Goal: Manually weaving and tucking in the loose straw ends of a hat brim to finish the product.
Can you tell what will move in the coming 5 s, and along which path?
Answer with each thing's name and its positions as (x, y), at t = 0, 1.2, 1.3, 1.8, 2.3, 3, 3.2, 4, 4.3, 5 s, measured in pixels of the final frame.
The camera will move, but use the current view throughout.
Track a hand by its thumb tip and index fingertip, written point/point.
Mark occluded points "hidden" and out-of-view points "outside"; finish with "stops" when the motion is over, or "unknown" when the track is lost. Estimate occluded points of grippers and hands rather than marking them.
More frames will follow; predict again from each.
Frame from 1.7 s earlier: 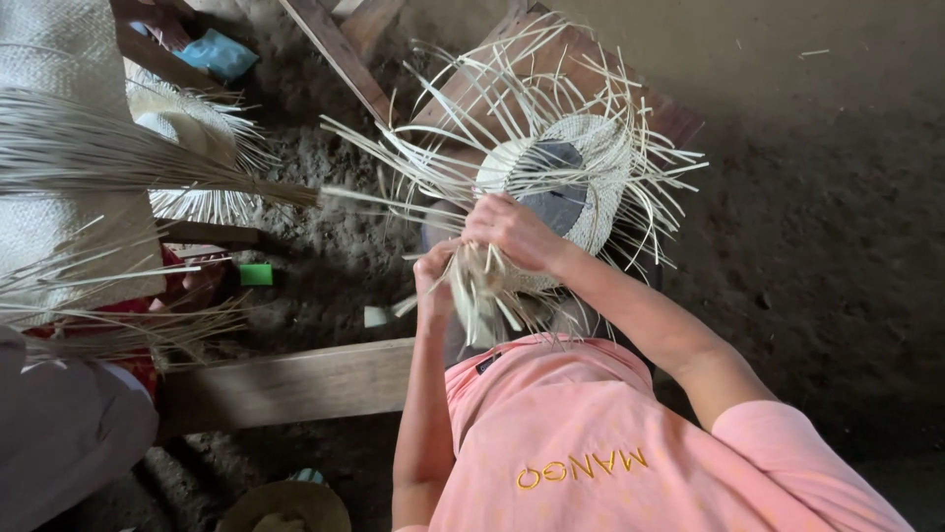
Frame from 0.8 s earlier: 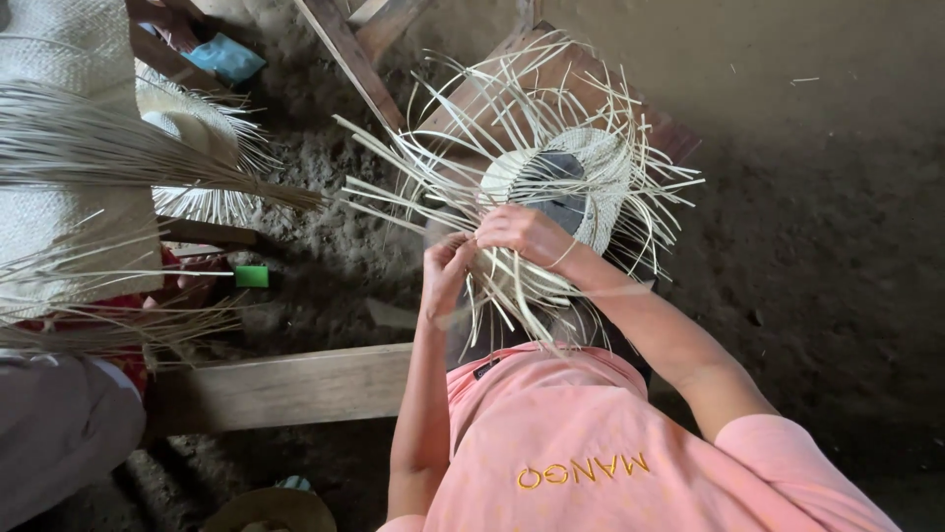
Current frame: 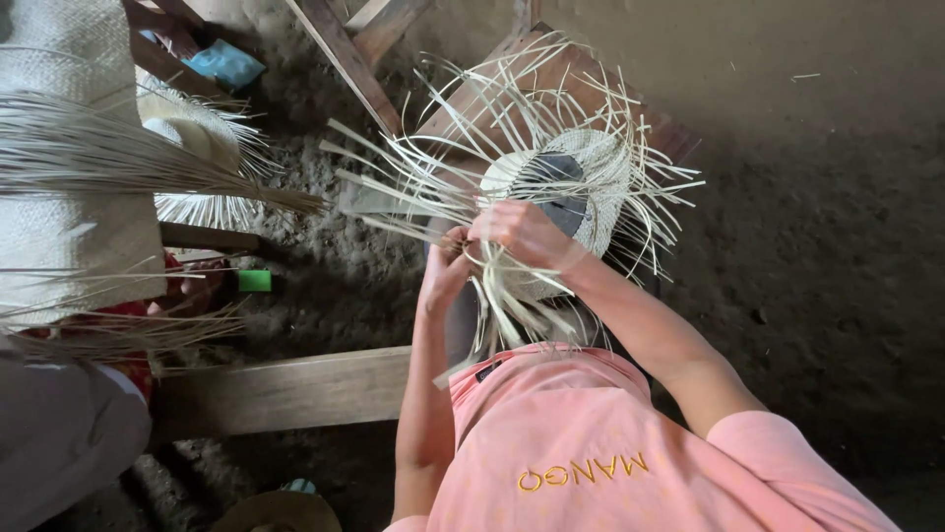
unfinished woven straw hat: (549, 210) (551, 204) (552, 201) (557, 200) (555, 200) (552, 205) (556, 198) (553, 191) (557, 196) (560, 198)
left hand: (480, 240)/(482, 244) (484, 232)/(487, 233) (484, 231)/(484, 229) (485, 234)/(497, 221) (479, 231)/(488, 212) (484, 218)/(485, 226) (504, 209)/(503, 222) (494, 204)/(496, 217) (515, 194)/(512, 200) (514, 209)/(515, 201)
right hand: (477, 242)/(480, 241) (494, 226)/(486, 228) (490, 223)/(481, 221) (506, 224)/(491, 223) (500, 227)/(497, 224) (509, 218)/(503, 216) (517, 214)/(502, 211) (482, 219)/(488, 222) (541, 223)/(540, 208) (519, 204)/(515, 213)

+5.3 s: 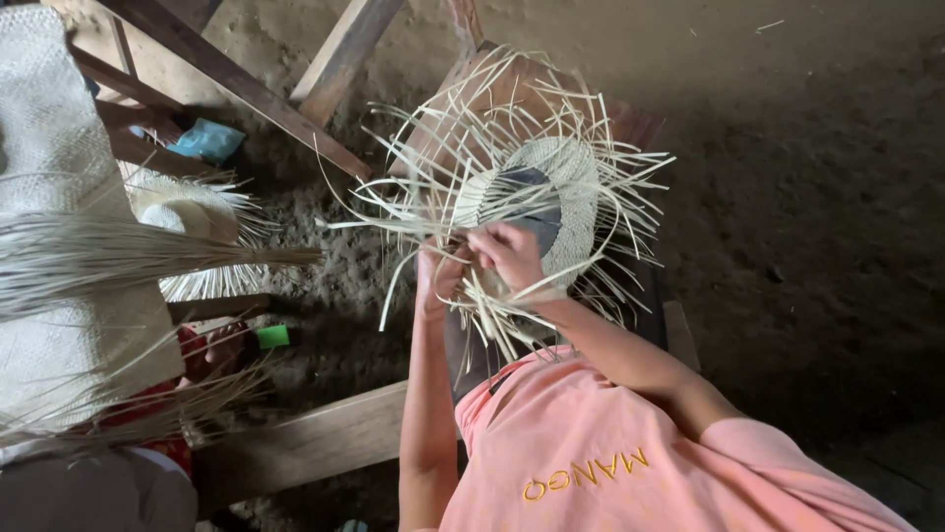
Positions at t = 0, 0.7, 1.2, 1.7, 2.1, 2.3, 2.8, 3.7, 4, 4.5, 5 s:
unfinished woven straw hat: (524, 220) (525, 224) (524, 221) (522, 224) (522, 227) (522, 224) (521, 224) (511, 224) (506, 230) (514, 229) (515, 225)
left hand: (480, 247)/(478, 243) (479, 241)/(471, 252) (466, 249)/(462, 267) (469, 241)/(471, 252) (464, 244)/(463, 256) (456, 245)/(459, 255) (396, 260)/(431, 263) (436, 291)/(439, 288) stops
right hand: (468, 233)/(473, 245) (480, 310)/(467, 332) (475, 233)/(471, 226) (465, 245)/(460, 229) (457, 258)/(454, 256) (437, 302)/(439, 308) (444, 349)/(437, 339) (457, 293)/(439, 295) (428, 246)/(414, 187) (469, 244)/(464, 241) (439, 286)/(434, 279)

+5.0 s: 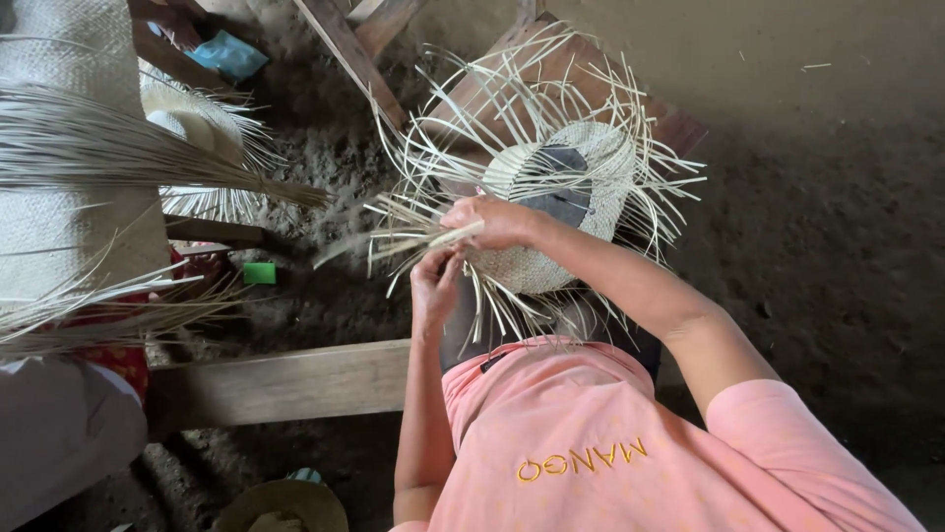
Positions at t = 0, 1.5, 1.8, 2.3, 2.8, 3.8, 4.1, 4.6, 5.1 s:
left hand: (459, 255)/(463, 254) (457, 245)/(465, 245) (468, 254)/(469, 245) (464, 243)/(467, 237) (466, 246)/(472, 245) (473, 233)/(478, 247) (473, 236)/(475, 233) (475, 231)/(477, 227) (479, 228)/(484, 227)
right hand: (460, 249)/(455, 241) (476, 252)/(469, 253) (465, 230)/(457, 243) (480, 249)/(473, 249) (468, 234)/(463, 234) (481, 236)/(477, 237) (482, 222)/(473, 224) (473, 225)/(475, 225) (487, 225)/(485, 226)

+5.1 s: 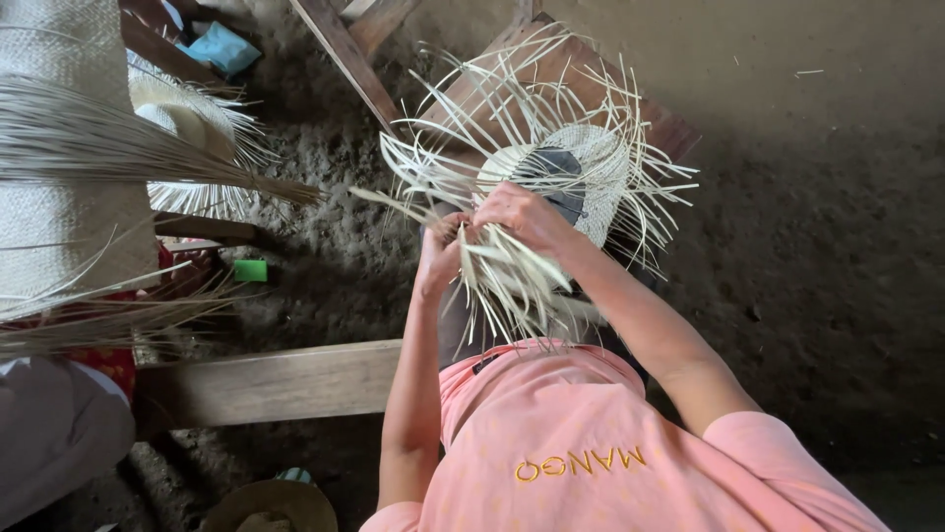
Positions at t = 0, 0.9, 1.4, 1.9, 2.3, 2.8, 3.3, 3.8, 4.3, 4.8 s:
left hand: (475, 231)/(481, 230) (478, 226)/(478, 230) (487, 221)/(484, 227) (483, 217)/(487, 227) (493, 219)/(487, 221) (490, 216)/(493, 208) (486, 217)/(486, 208) (494, 184)/(500, 171) (500, 182)/(503, 178) (516, 204)/(510, 200)
right hand: (484, 228)/(481, 229) (486, 214)/(485, 215) (488, 208)/(482, 215) (506, 221)/(501, 222) (497, 204)/(495, 202) (499, 207)/(497, 208) (490, 190)/(499, 199) (493, 231)/(498, 224) (526, 200)/(522, 226) (520, 199)/(521, 208)

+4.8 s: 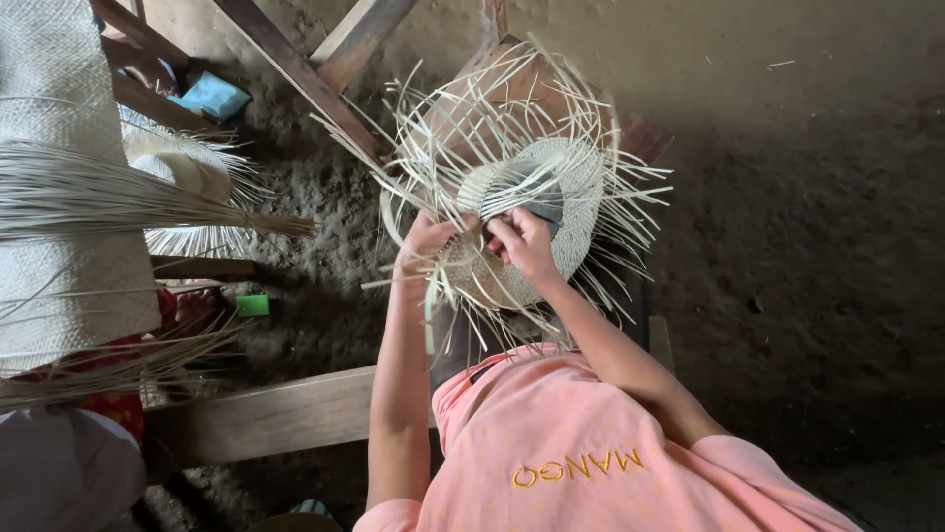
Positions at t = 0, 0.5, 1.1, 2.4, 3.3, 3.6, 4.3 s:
left hand: (483, 227)/(477, 224) (473, 229)/(466, 215) (468, 238)/(468, 227) (459, 245)/(452, 238) (334, 264)/(393, 287) (414, 258)/(451, 265) (459, 236)/(448, 244)
right hand: (491, 222)/(493, 230) (486, 224)/(487, 237) (472, 208)/(471, 218) (435, 268)/(443, 280) (450, 337)/(442, 342) (450, 331)/(461, 338) (465, 341)/(457, 330)

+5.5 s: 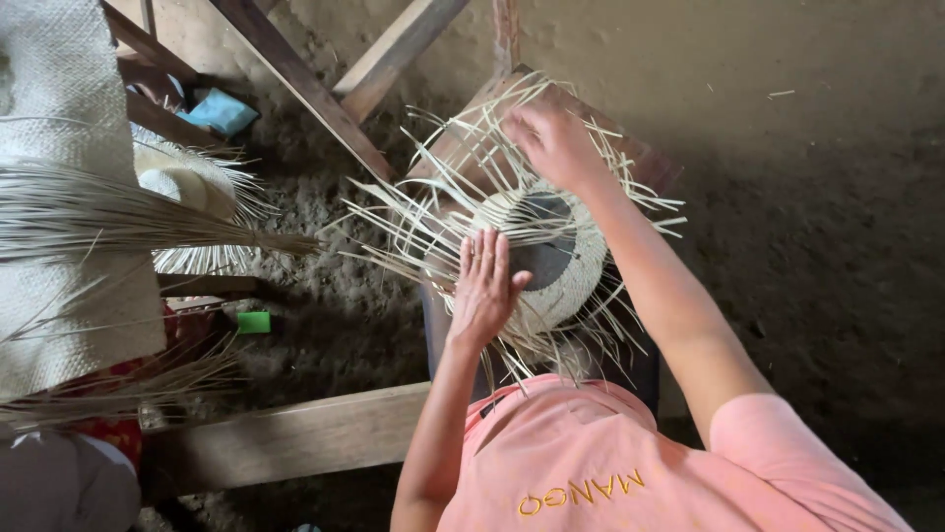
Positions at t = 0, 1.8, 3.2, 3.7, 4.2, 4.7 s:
unfinished woven straw hat: (534, 253) (568, 256) (543, 259) stops
left hand: (530, 273)/(505, 235) (468, 303)/(474, 304) (411, 342)/(418, 346) (449, 307)/(447, 310) stops
right hand: (504, 133)/(502, 131) (504, 278)/(473, 275) (487, 273)/(498, 271) (472, 282)/(484, 275) (516, 240)/(518, 223) (464, 299)/(454, 295)

